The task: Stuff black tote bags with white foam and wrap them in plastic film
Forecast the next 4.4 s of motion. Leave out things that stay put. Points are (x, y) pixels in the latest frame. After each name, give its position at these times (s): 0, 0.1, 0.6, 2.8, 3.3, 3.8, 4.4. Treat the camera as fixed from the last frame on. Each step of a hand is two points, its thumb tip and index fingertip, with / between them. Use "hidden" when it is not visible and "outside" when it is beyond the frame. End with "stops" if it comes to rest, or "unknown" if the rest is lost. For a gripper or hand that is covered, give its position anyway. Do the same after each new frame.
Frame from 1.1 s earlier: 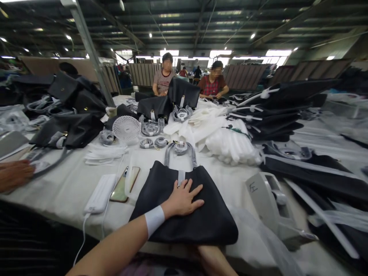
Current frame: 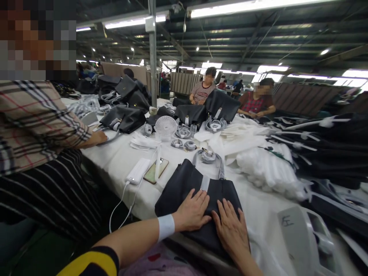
black tote bag: (198, 205) (199, 206) (199, 206) hidden hidden (214, 196) (210, 196)
white foam strip: hidden hidden hidden hidden hidden (274, 221) (239, 202)
right hand: (214, 212)/(216, 201) (211, 208)/(213, 196) (202, 200)/(201, 189) unknown

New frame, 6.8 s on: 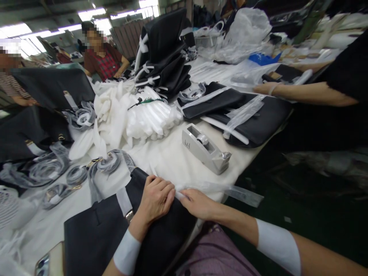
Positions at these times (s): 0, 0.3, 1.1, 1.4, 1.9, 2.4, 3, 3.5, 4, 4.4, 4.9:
black tote bag: (128, 230) (129, 228) (128, 224) (126, 226) (121, 232) (121, 232) (130, 237) (119, 239) (111, 237) (87, 255) (102, 231)
left hand: (173, 187)/(174, 190) (177, 183)/(173, 191) (182, 183)/(177, 188) (184, 182)/(176, 193) (173, 179)/(170, 193) (175, 179)/(173, 192) (175, 177)/(174, 182) (124, 183)/(122, 174) (86, 275)/(67, 273) outside outside
right hand: (183, 200)/(183, 205) (183, 202)/(179, 204) (179, 203)/(173, 202) (181, 204)/(178, 202) (186, 203)/(181, 209) (170, 201)/(171, 201) (173, 199)/(184, 208) (147, 197)/(147, 184) (126, 204)/(119, 192) outside (53, 268)/(68, 262)

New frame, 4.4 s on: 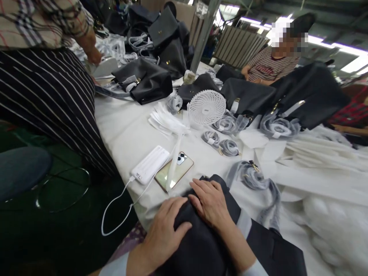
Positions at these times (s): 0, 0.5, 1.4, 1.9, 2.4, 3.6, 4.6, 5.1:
black tote bag: (224, 242) (233, 239) (248, 245) (240, 244) (227, 228) (239, 238) (242, 250) (246, 261)
white foam strip: hidden (274, 149) (281, 159) (195, 180) (185, 181) (192, 199) (189, 203) (195, 207)
left hand: (183, 220)/(185, 199) (182, 223)/(179, 213) (271, 175)/(271, 173) (172, 193)/(186, 185) (177, 176)/(180, 168) (196, 198)/(200, 181) (177, 231)/(172, 227) (198, 211)/(191, 214)
right hand: (193, 192)/(190, 184) (195, 190)/(194, 194) (194, 196)/(191, 185) (204, 190)/(202, 199) (213, 196)/(207, 201) (214, 197)/(213, 206) (202, 189)/(202, 199) (204, 190)/(203, 198)

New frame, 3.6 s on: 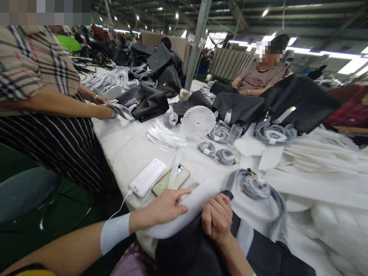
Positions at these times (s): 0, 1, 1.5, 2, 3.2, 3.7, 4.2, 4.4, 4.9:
black tote bag: (230, 247) (235, 261) (239, 271) (239, 275) outside outside outside outside outside
white foam strip: (184, 209) (181, 212) (186, 215) (186, 214) (179, 214) (179, 216) (180, 214) (184, 210) (192, 199)
left hand: (188, 207)/(193, 191) (171, 243)/(166, 239) (192, 221)/(184, 225) (197, 239)/(186, 225) unknown
right hand: (206, 206)/(204, 215) (194, 199)/(196, 209) (197, 199)/(197, 208) (193, 199)/(194, 207) (188, 199)/(185, 203) (187, 200)/(187, 205) (189, 199)/(187, 205) (190, 198)/(185, 197) (215, 191)/(209, 178)

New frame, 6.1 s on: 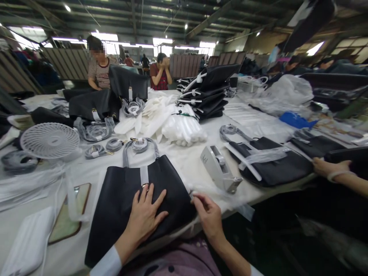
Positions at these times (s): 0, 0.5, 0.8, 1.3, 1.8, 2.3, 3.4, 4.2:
long clear plastic film strip: (221, 201) (229, 192) (238, 178) (231, 173) (241, 188) (230, 162) (240, 167) (201, 156)
right hand: (193, 195)/(191, 192) (200, 179)/(201, 182) (216, 172)/(215, 170) (240, 172)/(226, 171) (192, 180)/(194, 188) (195, 172)/(197, 172) (204, 170)/(205, 172) (180, 158)/(187, 168)

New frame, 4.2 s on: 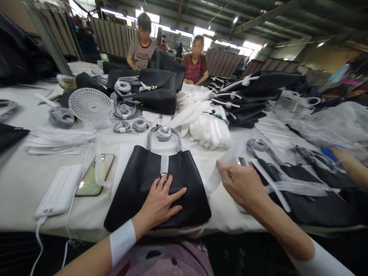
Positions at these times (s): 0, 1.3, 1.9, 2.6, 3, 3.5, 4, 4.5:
long clear plastic film strip: (223, 165) (185, 187) (173, 189) (43, 174) (74, 186) (69, 186) (68, 186) (49, 182)
left hand: (181, 206)/(185, 188) (156, 186)/(149, 186) (131, 180)/(130, 187) unknown
right hand: (216, 163)/(221, 177) (153, 193)/(160, 189) (152, 194)/(144, 192) stops

